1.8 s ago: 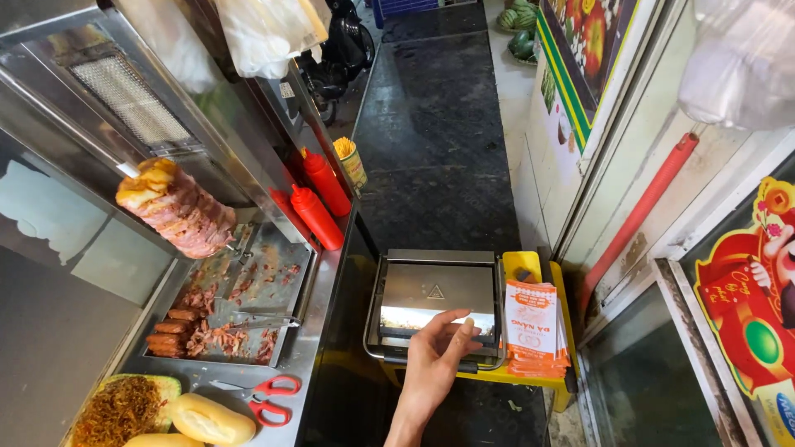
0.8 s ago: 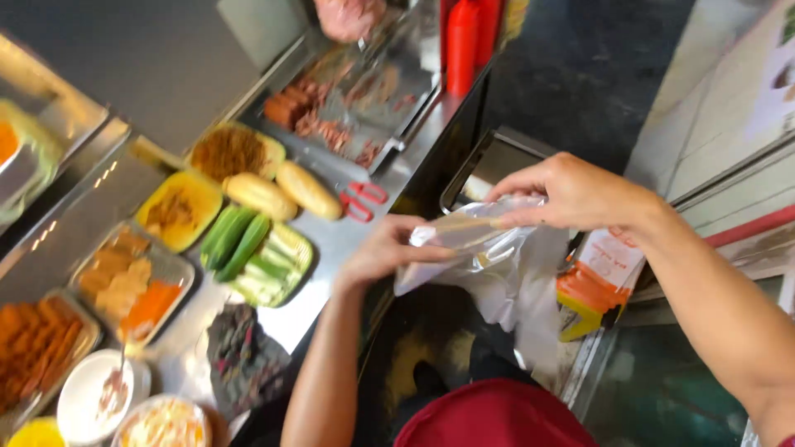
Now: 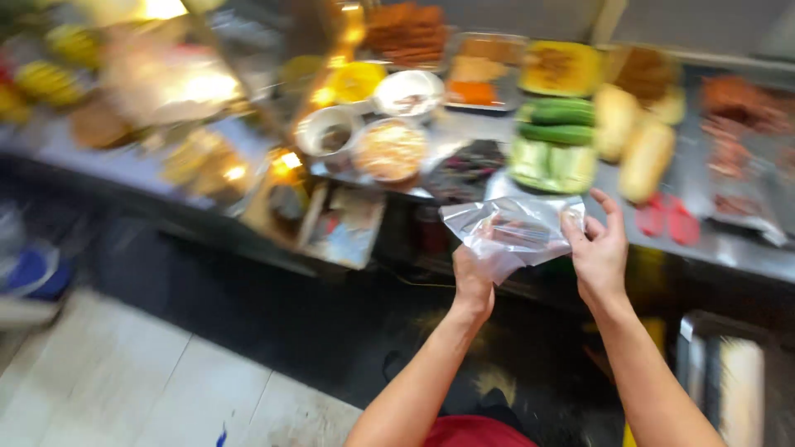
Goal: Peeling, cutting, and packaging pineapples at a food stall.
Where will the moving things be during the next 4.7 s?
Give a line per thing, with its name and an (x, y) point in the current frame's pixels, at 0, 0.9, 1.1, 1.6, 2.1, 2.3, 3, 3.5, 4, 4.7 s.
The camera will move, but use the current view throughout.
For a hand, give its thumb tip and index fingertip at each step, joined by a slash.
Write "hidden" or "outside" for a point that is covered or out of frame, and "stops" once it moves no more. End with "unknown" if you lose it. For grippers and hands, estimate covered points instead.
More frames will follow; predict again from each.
clear plastic bag: (512, 232) (146, 309) (90, 291) (13, 268) outside (28, 183) outside (62, 169) outside outside
small peeled pineapple: hidden (45, 81) (45, 81) (45, 81) (45, 81) (45, 81) (43, 78) (52, 79) (59, 72) outside
left hand: (488, 233)/(505, 220) (41, 285)/(67, 278) (5, 287)/(11, 285) outside outside outside outside (40, 103)/(58, 106) outside outside
right hand: (567, 221)/(591, 194) (19, 293)/(37, 281) outside/(12, 259) outside outside outside (16, 87)/(29, 55) (27, 81)/(35, 55) (31, 49)/(47, 56) outside

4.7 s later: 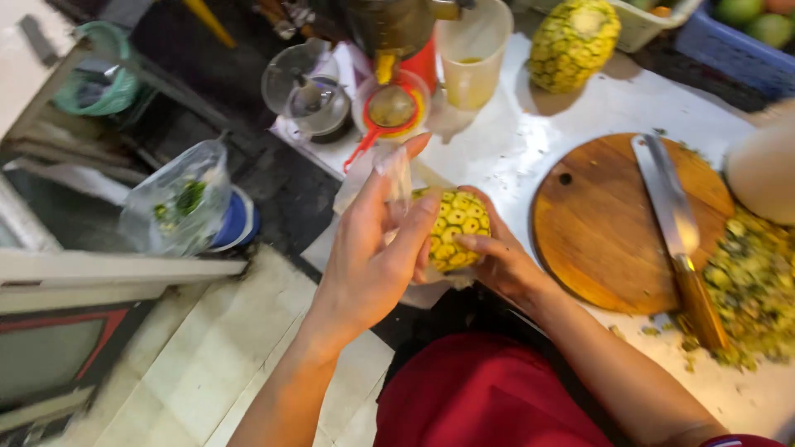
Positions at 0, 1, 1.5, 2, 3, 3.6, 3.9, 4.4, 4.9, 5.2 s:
clear plastic bag: (404, 236) (509, 179) (509, 179) (509, 179) (413, 200) (406, 179) (426, 166) (427, 229) (494, 226) (471, 211)
small peeled pineapple: (452, 230) (510, 195) stops
large peeled pineapple: (573, 43) (585, 38) (557, 78) (662, 82) (504, 164) (502, 184) (494, 199) (473, 202) (443, 238) (424, 235)
left hand: (431, 202)/(423, 140) (617, 10)/(594, 6) (514, 49)/(528, 73) outside (384, 181)/(379, 186) (384, 198)/(337, 204) (422, 159)/(404, 168) (399, 200)/(398, 172) (428, 183)/(418, 152) (410, 200)/(413, 195)
right hand: (466, 239)/(459, 190) (580, 62)/(635, 9) (567, 81)/(616, 14) (743, 94)/(698, 64) (563, 164)/(525, 118) (551, 181)/(509, 140) (550, 201)/(507, 148) (507, 198)/(484, 148) (444, 224)/(435, 193) (525, 174)/(582, 143)

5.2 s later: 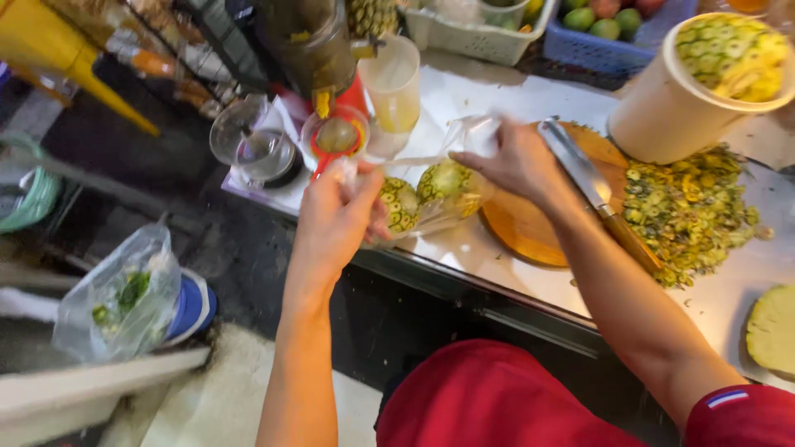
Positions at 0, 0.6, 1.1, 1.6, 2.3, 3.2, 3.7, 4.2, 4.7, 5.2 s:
clear plastic bag: (429, 189) (458, 134) (448, 123) (434, 108) (423, 110) (423, 110) (423, 110) (423, 110) (423, 110) (433, 113)
small peeled pineapple: (447, 186) (472, 123) (467, 108) (454, 104) stops
large peeled pineapple: (395, 206) (432, 165) (437, 152) (427, 157) stops
narrow cut pineapple half: (773, 329) (773, 329) (773, 329) (786, 315) outside outside (694, 36) stops
broad cut pineapple half: (729, 56) (729, 56) (729, 56) (729, 56) (733, 62) (642, 11) (536, 90) (550, 117) (540, 174) (543, 128)
left hand: (377, 175)/(377, 176) (394, 123)/(383, 95) (384, 136)/(388, 135) (398, 145)/(398, 143) (775, 77)/(786, 7) outside (560, 74)/(549, 52) (559, 108)/(533, 83) (542, 141)/(530, 90) (428, 104)/(389, 49)
right hand: (464, 154)/(500, 119) outside (569, 55)/(566, 63) (743, 310)/outside (778, 249)/outside outside (778, 60)/(745, 40) (682, 39)/outside (550, 187)/(537, 147) (563, 132)/(535, 112)

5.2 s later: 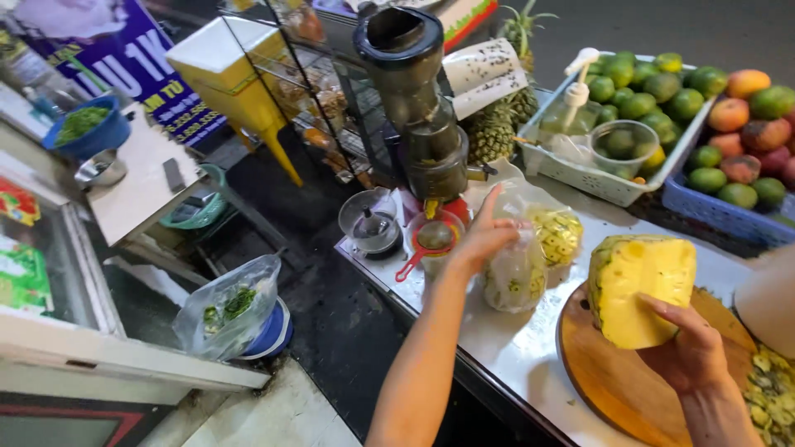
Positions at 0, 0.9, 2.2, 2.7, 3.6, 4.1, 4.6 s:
clear plastic bag: (524, 246) (515, 260) (526, 270) (495, 260) (522, 257) (516, 291) (517, 277)
small peeled pineapple: (554, 236) (554, 236) (554, 236) (554, 236) (552, 248) (551, 286) (546, 268)
large peeled pineapple: (514, 281) (514, 281) (514, 281) (514, 281) (494, 267) (494, 299) (483, 296)
broad cut pineapple half: (641, 289) (592, 218) (553, 287) (507, 302) (542, 282) (569, 315) hidden
left hand: (521, 237)/(497, 185) (479, 228)/(475, 190) (486, 304)/(486, 298) (436, 295)/(442, 284) (462, 236)/(459, 247) (467, 251)/(464, 252) (465, 288)/(475, 256)
right hand: (657, 305)/(631, 274) (589, 227)/(592, 208) (542, 296)/(558, 281) (522, 264)/(543, 237) (585, 206)/(582, 231) (556, 243)/(556, 255) (497, 312)/(487, 290)

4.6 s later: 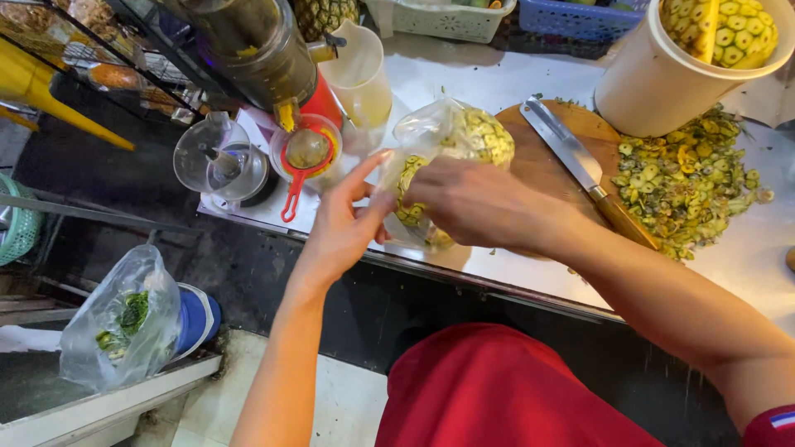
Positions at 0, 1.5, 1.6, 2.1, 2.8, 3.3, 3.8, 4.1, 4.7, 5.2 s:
clear plastic bag: (445, 161) (526, 238) (501, 219) (469, 208) (456, 212) (470, 212) (463, 211) (457, 204) (433, 217) (426, 209)
small peeled pineapple: (475, 138) hidden hidden hidden hidden (458, 154) (442, 159) (454, 159) (428, 157) (426, 159)
large peeled pineapple: (416, 199) (580, 262) (576, 249) (467, 229) (470, 225) (476, 229) (460, 226) (461, 226) (451, 243) (446, 235)
broad cut pineapple half: hidden hidden hidden (511, 197) (525, 174) (534, 159) (514, 191) (514, 156) (438, 183) (387, 202)
right hand: (439, 210)/(418, 191) (484, 122)/(470, 128) (486, 119)/(459, 131) (463, 122)/(463, 135) (448, 168)/(456, 150) (455, 146)/(454, 137) (438, 150)/(442, 142) (464, 189)/(471, 190) (444, 158)/(459, 176) (481, 153)/(490, 162)

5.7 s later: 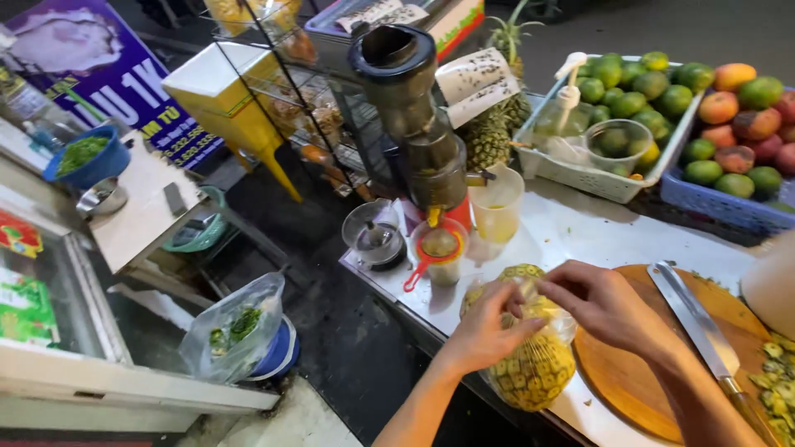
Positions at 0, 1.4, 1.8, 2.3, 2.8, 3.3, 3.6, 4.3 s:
clear plastic bag: (522, 341) (530, 346) (530, 343) (534, 342) (520, 333) (518, 331) (519, 331) (551, 269)
small peeled pineapple: (522, 283) (533, 285) (532, 280) (534, 277) (519, 274) (519, 276) (519, 277) (561, 229)
large peeled pineapple: (532, 369) (534, 370) (535, 366) (535, 364) (526, 358) (523, 357) (524, 356) (563, 297)
broad cut pineapple half: (482, 304) hidden hidden hidden hidden hidden hidden (523, 250)
left hand: (534, 321)/(525, 293) (483, 269)/(485, 280) (506, 307)/(513, 298) (512, 307)/(514, 297) (507, 305)/(505, 300) (501, 303)/(503, 292) (502, 302)/(507, 293) (456, 345)/(461, 333)
right hand: (546, 290)/(543, 294) (511, 306)/(512, 319) (523, 321)/(518, 313) (525, 309)/(515, 296) (520, 305)/(512, 287) (517, 301)/(522, 293) (531, 298)/(535, 306) (598, 174)/(585, 197)

